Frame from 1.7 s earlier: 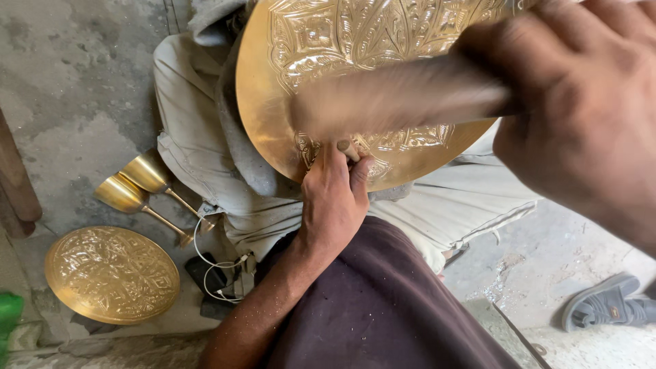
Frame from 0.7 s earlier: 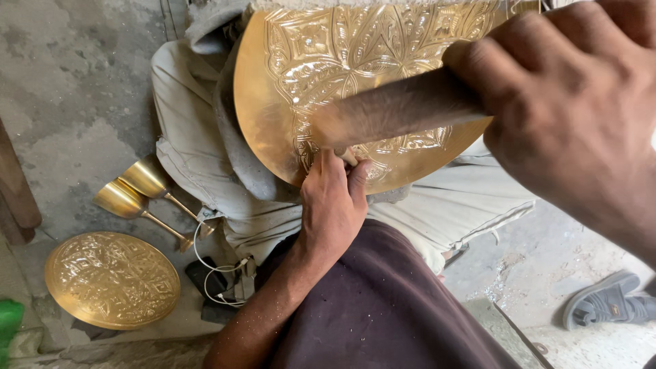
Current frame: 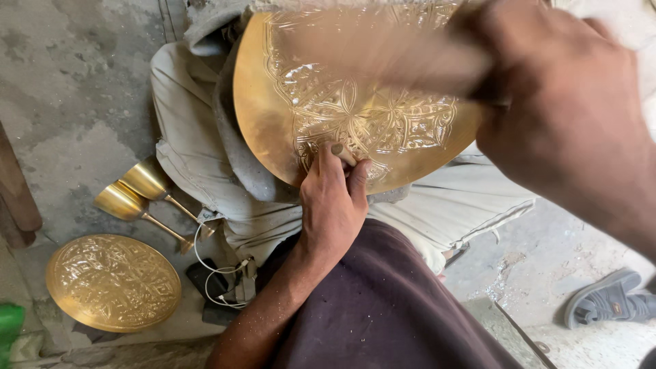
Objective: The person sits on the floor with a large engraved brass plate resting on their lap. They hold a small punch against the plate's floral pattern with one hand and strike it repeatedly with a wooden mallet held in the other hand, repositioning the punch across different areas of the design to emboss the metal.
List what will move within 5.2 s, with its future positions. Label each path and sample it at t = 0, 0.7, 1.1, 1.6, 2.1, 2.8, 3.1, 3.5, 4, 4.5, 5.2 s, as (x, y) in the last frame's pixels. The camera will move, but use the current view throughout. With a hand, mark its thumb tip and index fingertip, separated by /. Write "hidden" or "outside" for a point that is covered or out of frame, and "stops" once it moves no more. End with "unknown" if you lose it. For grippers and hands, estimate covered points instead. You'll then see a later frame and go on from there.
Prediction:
wooden bar mallet: (492, 64) (522, 114) (484, 208) (468, 338) (468, 338) (446, 247) (508, 224) hidden (634, 274) (648, 270) (604, 214)
small engraving punch: (344, 155) (345, 158) (194, 169) (249, 157) (202, 112) (300, 153) (310, 145) (312, 145) (326, 143) (340, 141) (368, 142)
large engraved brass plate: (369, 72) (369, 72) (369, 72) (374, 86) (383, 97) (378, 74) stops
left hand: (369, 162)/(347, 154) (369, 160)/(340, 143) (236, 170)/(204, 163) (280, 171)/(264, 160) (235, 120)/(212, 88) (327, 158)/(312, 152) (336, 146)/(321, 142) (337, 144)/(318, 143) (343, 146)/(327, 142) (355, 152)/(342, 142) (370, 161)/(364, 139)
right hand: (454, 86)/(454, 32) (512, 105)/(503, 94) (455, 202)/(513, 180) (511, 174)/(506, 165) (451, 216)/(460, 208) (398, 215)/(411, 197) (457, 221)/(479, 209) (490, 175)/(532, 113) (496, 133)/(492, 79) (518, 144)/(494, 94) (511, 162)/(509, 120)

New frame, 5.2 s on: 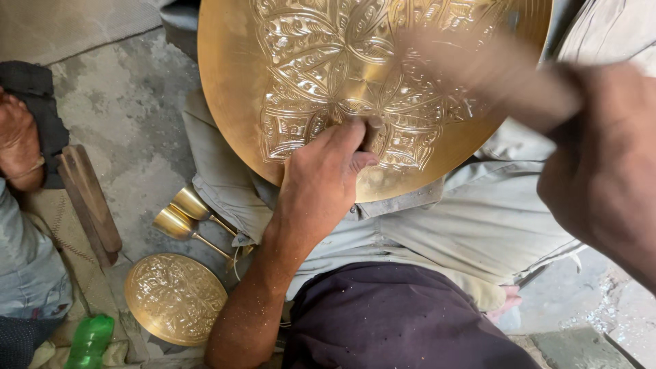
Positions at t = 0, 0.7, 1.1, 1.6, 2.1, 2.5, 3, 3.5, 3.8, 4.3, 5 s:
wooden bar mallet: hidden hidden hidden (563, 158) (482, 234) (531, 224) (514, 164) hidden hidden hidden hidden
small engraving punch: (372, 134) (323, 144) (356, 143) (399, 142) (426, 172) (409, 150) (393, 140) (336, 148) (317, 142) (322, 139) (349, 143)
left hand: (378, 156)/(366, 132) (349, 145)/(332, 139) (353, 148)/(334, 136) (377, 153)/(394, 127) (397, 163)/(411, 153) (387, 158)/(418, 131) (374, 153)/(389, 132) (348, 151)/(330, 147) (342, 147)/(323, 138) (349, 148)/(332, 138) (365, 155)/(348, 141)
right hand: (567, 134)/(552, 78) (571, 144)/(596, 64) (551, 97)/(496, 14) (544, 196)/(557, 157) (483, 257)/(499, 220) (515, 241)/(562, 205) (532, 173)/(546, 139) (543, 131)/(506, 88) (529, 114)/(492, 56) (599, 134)/(546, 70) (563, 114)/(530, 64)

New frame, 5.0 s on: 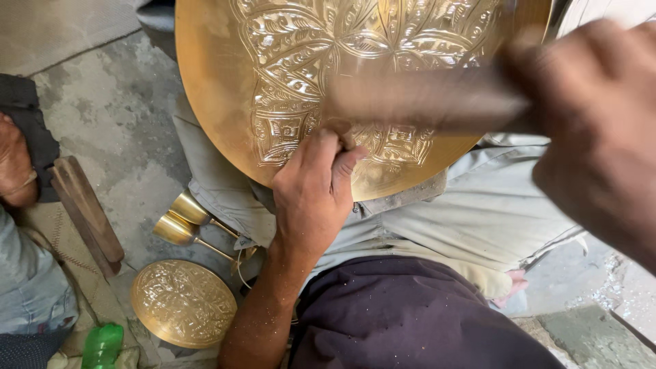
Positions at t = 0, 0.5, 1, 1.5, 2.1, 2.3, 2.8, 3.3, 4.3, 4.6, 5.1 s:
wooden bar mallet: (518, 100) (574, 194) (532, 220) (554, 184) (505, 87) (487, 78) (533, 34) outside (443, 56) (443, 68) (585, 130)
small engraving punch: (345, 138) (409, 144) (398, 129) (410, 139) (327, 149) (326, 149) (322, 148) (317, 147) hidden hidden (393, 130)
left hand: (362, 149)/(344, 136) (379, 155)/(406, 132) (393, 150)/(399, 117) (370, 145)/(406, 125) (342, 147)/(322, 138) (342, 149)/(323, 140) (343, 143)/(325, 127) (342, 140)/(325, 144) (344, 156)/(323, 156) (348, 157)/(323, 146) (383, 149)/(388, 123)
right hand: (563, 96)/(528, 47) (537, 203)/(566, 161) (499, 234)/(533, 205) (509, 179)/(559, 138) (561, 75)/(517, 30) (557, 54)/(497, 8) (534, 11)/outside outside (494, 38)/outside (480, 16)/outside (573, 141)/(564, 113)

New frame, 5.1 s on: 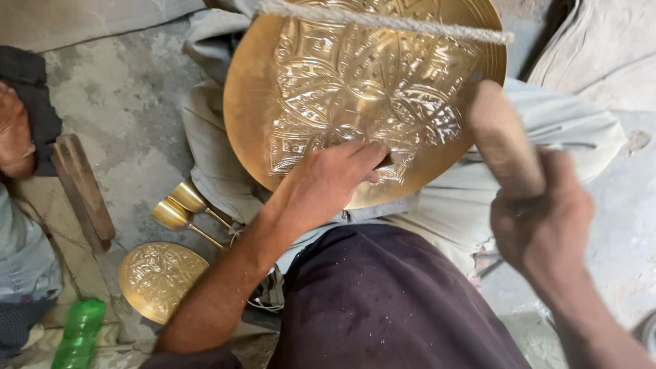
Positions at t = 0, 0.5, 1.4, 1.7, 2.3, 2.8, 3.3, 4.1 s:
wooden bar mallet: (523, 179) (513, 230) (505, 151) (451, 131) (501, 167) (543, 218) (525, 213) (525, 202)
small engraving punch: (383, 161) (410, 178) (312, 167) (315, 168) (276, 164) (240, 160) (259, 193) (365, 152)
left hand: (374, 174)/(380, 155) (387, 178)/(398, 168) (333, 162)/(317, 150) (336, 167)/(322, 160) (341, 172)/(327, 158) (265, 173)/(253, 170) (282, 201)/(275, 188) (383, 167)/(370, 161)
right hand: (514, 186)/(509, 164) (473, 245)/(501, 216) (519, 167)/(522, 130) (453, 117)/(445, 104) (473, 152)/(459, 136) (509, 210)/(523, 208) (501, 211)/(526, 199) (495, 198)/(522, 194)

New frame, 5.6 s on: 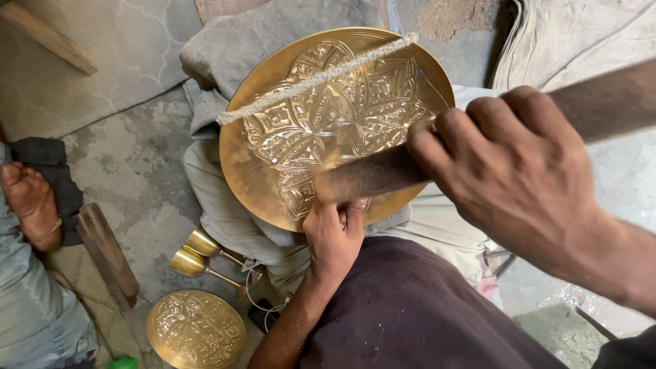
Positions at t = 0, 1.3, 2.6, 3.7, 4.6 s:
wooden bar mallet: (492, 138) (484, 138) (508, 181) (436, 160) (409, 166)
small engraving punch: (341, 208) (350, 192) hidden hidden hidden
left hand: (359, 199)/(349, 203) (366, 191)/(353, 181) (365, 191)/(354, 178) (359, 191)/(352, 187) (362, 189)/(352, 185)
right hand: (440, 140)/(429, 121) (487, 137)/(461, 110) (497, 164)/(486, 153) (442, 155)/(427, 132) (420, 174)/(410, 140)

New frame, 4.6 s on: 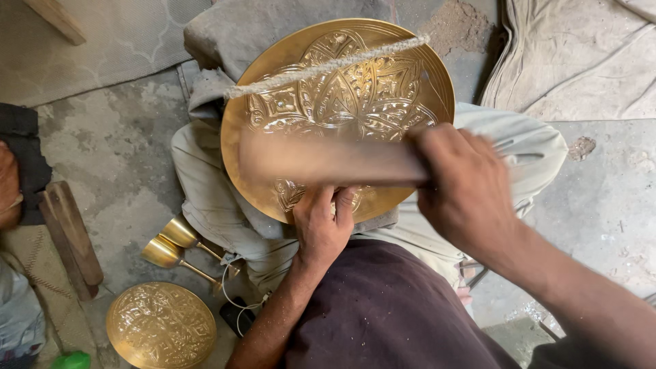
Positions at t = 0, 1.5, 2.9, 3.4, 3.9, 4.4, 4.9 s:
wooden bar mallet: (405, 164) (425, 175) (442, 176) (490, 144) (485, 144) (485, 153) (470, 175)
right hand: (414, 173)/(409, 138) (440, 169)/(426, 152) (453, 191)/(454, 154) (464, 145)/(447, 113) (461, 145)/(437, 118) (469, 155)/(443, 129) (469, 165)/(436, 130)

